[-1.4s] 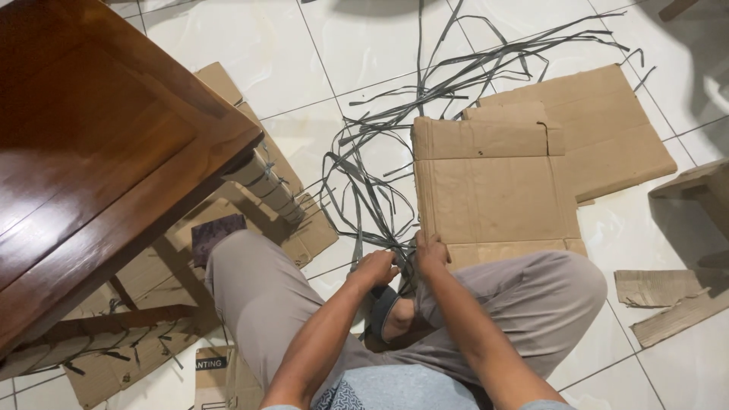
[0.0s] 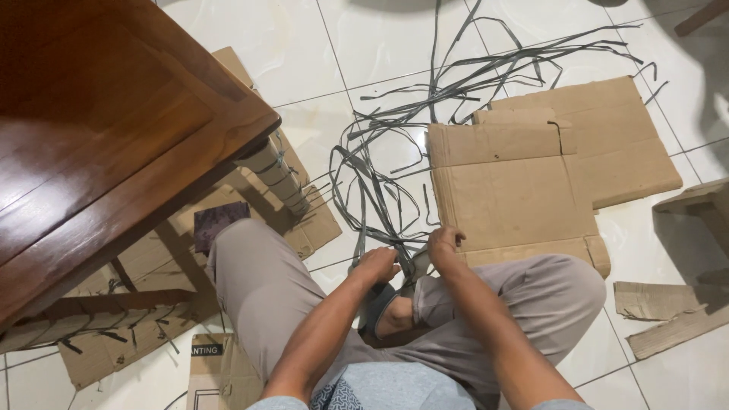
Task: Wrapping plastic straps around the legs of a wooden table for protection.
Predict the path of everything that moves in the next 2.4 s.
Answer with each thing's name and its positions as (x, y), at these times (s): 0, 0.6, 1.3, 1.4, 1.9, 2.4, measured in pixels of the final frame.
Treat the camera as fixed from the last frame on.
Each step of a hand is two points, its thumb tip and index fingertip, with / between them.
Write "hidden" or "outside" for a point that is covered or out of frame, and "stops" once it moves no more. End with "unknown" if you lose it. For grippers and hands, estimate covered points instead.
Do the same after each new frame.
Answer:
dark plastic strap: (411, 257) (412, 259) (423, 264) stops
right hand: (439, 241)/(446, 241) (438, 241)/(443, 239) (442, 240)/(468, 219) (442, 245)/(468, 219) (452, 245)/(467, 213) (450, 247)/(464, 213)

